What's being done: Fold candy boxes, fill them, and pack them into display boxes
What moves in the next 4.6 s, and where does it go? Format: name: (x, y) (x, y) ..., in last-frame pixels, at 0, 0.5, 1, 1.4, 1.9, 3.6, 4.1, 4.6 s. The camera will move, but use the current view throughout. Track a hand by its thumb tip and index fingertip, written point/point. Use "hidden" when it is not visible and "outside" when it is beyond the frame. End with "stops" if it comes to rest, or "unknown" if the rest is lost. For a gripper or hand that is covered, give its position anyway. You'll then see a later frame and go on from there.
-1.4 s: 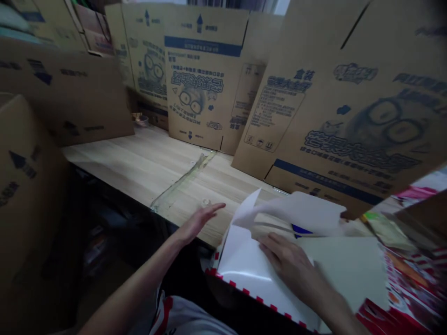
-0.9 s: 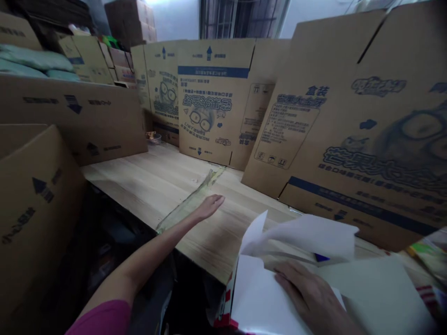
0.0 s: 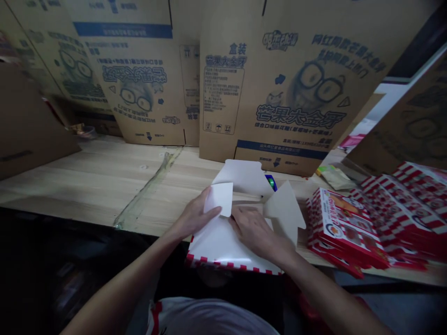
red-and-white striped display box: (242, 223) (243, 230) (235, 227) (227, 231) (228, 243) (213, 184) (224, 175) (224, 175)
left hand: (219, 207)/(211, 186) (219, 213)/(215, 192) (218, 213)/(213, 192) (207, 210)/(205, 193) (212, 212)/(211, 197) (204, 194)/(197, 181) (331, 196)/(318, 183) (346, 196)/(331, 197)
right hand: (235, 219)/(231, 220) (280, 233)/(276, 225) (249, 223)/(260, 191) (252, 205)/(260, 199) (233, 207)/(228, 193) (222, 222)/(219, 225) (384, 267)/(362, 263) (382, 257)/(358, 250)

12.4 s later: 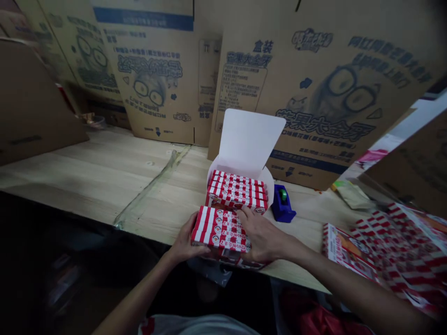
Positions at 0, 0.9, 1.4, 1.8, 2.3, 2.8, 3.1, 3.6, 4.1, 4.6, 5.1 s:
red-and-white striped display box: (240, 184) (240, 184) (240, 184) (240, 184) (240, 184) (239, 190) (236, 192) (237, 194) (237, 192) (242, 194) (247, 193)
stack of red-and-white candy boxes: (227, 235) (254, 150) (244, 156) (236, 166) (240, 170) (243, 169) (243, 169) hidden hidden hidden hidden
left hand: (210, 252)/(202, 212) (254, 194)/(242, 182) (253, 200)/(238, 186) (254, 198)/(239, 187) (236, 182)/(233, 182) unknown
right hand: (242, 257)/(235, 221) (263, 156)/(250, 140) (255, 159)/(244, 145) (243, 178)/(238, 157) (231, 173)/(228, 164) (265, 178)/(261, 170) (256, 183)/(260, 166) (260, 187)/(253, 180) (247, 218)/(243, 195) (259, 203)/(248, 194) (267, 201)/(256, 191)

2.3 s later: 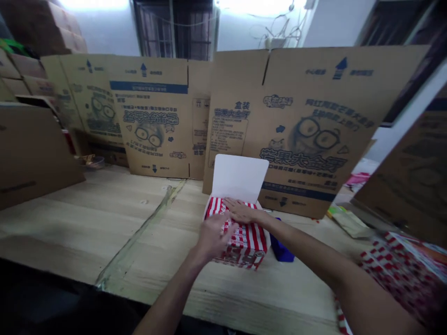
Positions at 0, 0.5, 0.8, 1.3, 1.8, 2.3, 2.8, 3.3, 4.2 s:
red-and-white striped display box: (236, 231) (235, 231) (233, 233) (233, 237) (233, 236) (238, 238) (243, 237) (236, 238) (229, 228)
right hand: (226, 212)/(223, 200) (260, 216)/(255, 205) (252, 221)/(254, 201) (256, 225)/(249, 217) (247, 265)/(241, 236) (257, 246)/(245, 236) (265, 244)/(252, 233) (255, 263)/(246, 250) (294, 237)/(292, 237)

